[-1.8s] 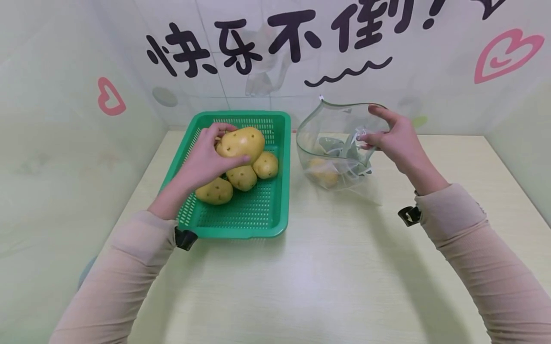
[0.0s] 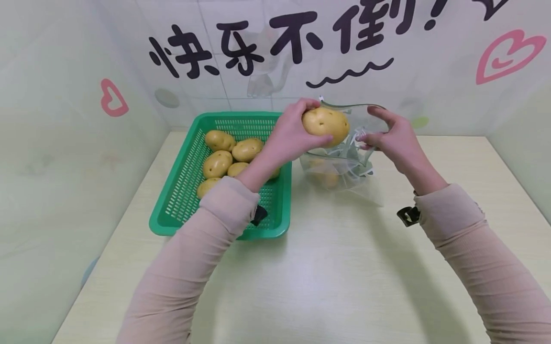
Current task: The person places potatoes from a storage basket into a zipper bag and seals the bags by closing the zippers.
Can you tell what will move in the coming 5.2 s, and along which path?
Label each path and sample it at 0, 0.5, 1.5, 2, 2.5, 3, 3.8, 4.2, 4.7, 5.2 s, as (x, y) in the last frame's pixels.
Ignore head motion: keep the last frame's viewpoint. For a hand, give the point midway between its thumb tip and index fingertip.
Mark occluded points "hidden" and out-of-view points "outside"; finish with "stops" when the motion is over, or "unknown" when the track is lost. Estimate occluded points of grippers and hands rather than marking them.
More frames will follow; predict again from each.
large oval yellow potato: (325, 127) (326, 133) (317, 157) stops
left hand: (318, 122) (323, 130) (294, 118) (265, 132) (239, 141) (227, 146) (218, 161) (216, 168) (216, 178) (218, 184)

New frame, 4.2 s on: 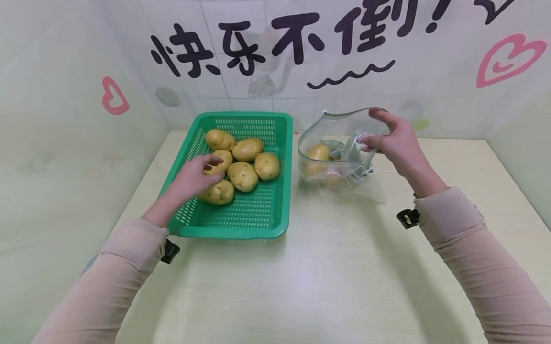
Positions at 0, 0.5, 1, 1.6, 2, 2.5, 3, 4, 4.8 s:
lumpy yellow potato: (216, 192) (216, 192) (216, 192) (219, 191) (220, 191) (220, 192) (222, 192) (222, 173) (229, 150)
left hand: (216, 168) (216, 178) (218, 183) (218, 188) (217, 189) (217, 191) (217, 191) (216, 172) (222, 151)

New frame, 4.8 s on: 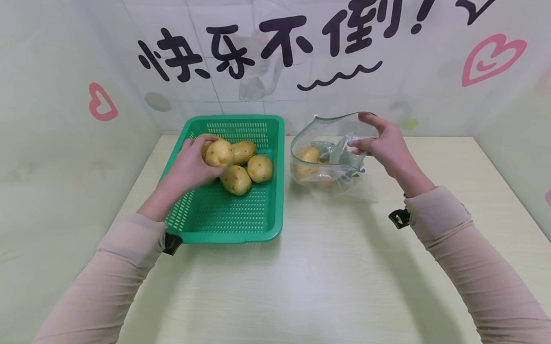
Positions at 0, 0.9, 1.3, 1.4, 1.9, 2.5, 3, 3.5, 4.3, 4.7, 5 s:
lumpy yellow potato: (218, 154) (238, 138) (251, 127) (256, 125) (277, 118) (305, 120) (323, 139) (321, 141) (309, 165) stops
left hand: (213, 154) (234, 138) (247, 127) (252, 124) (275, 119) (303, 119) (321, 138) (317, 140) (289, 126) (257, 134) (244, 138)

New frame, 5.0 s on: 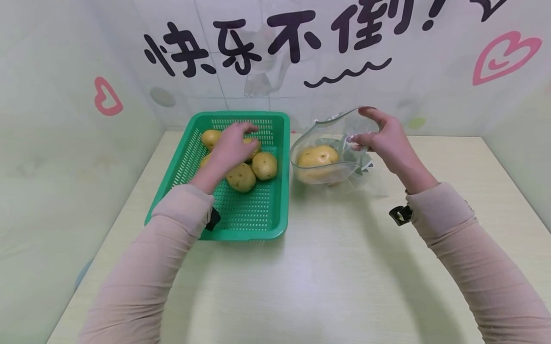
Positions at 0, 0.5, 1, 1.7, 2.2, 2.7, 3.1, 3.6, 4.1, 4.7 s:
left hand: (250, 135) (242, 143) (241, 150) (246, 159) (244, 166) (244, 169) (244, 172) (241, 177) stops

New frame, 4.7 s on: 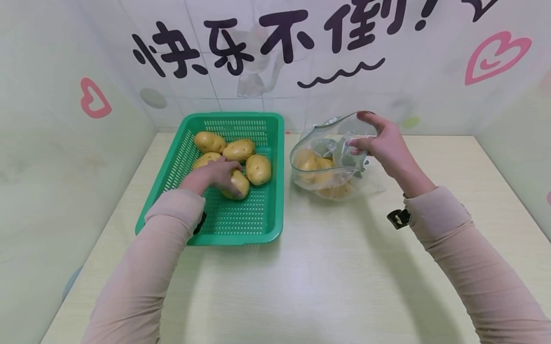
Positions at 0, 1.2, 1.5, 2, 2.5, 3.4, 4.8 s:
speckled yellow potato: (234, 183) (233, 176) (230, 168) (232, 152) (242, 140) (283, 131) (316, 149)
left hand: (235, 182) (233, 175) (229, 168) (230, 152) (240, 139) (283, 131) (310, 147)

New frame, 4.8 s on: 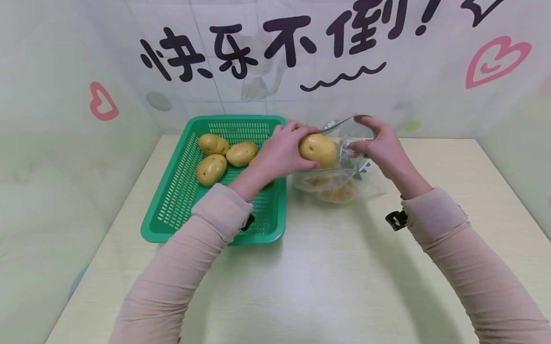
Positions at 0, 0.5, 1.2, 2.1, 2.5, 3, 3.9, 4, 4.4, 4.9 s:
speckled yellow potato: (318, 151) (317, 157) (323, 171) stops
left hand: (312, 149) (309, 147) (278, 140) (260, 150) (259, 159) (259, 166) (259, 169) stops

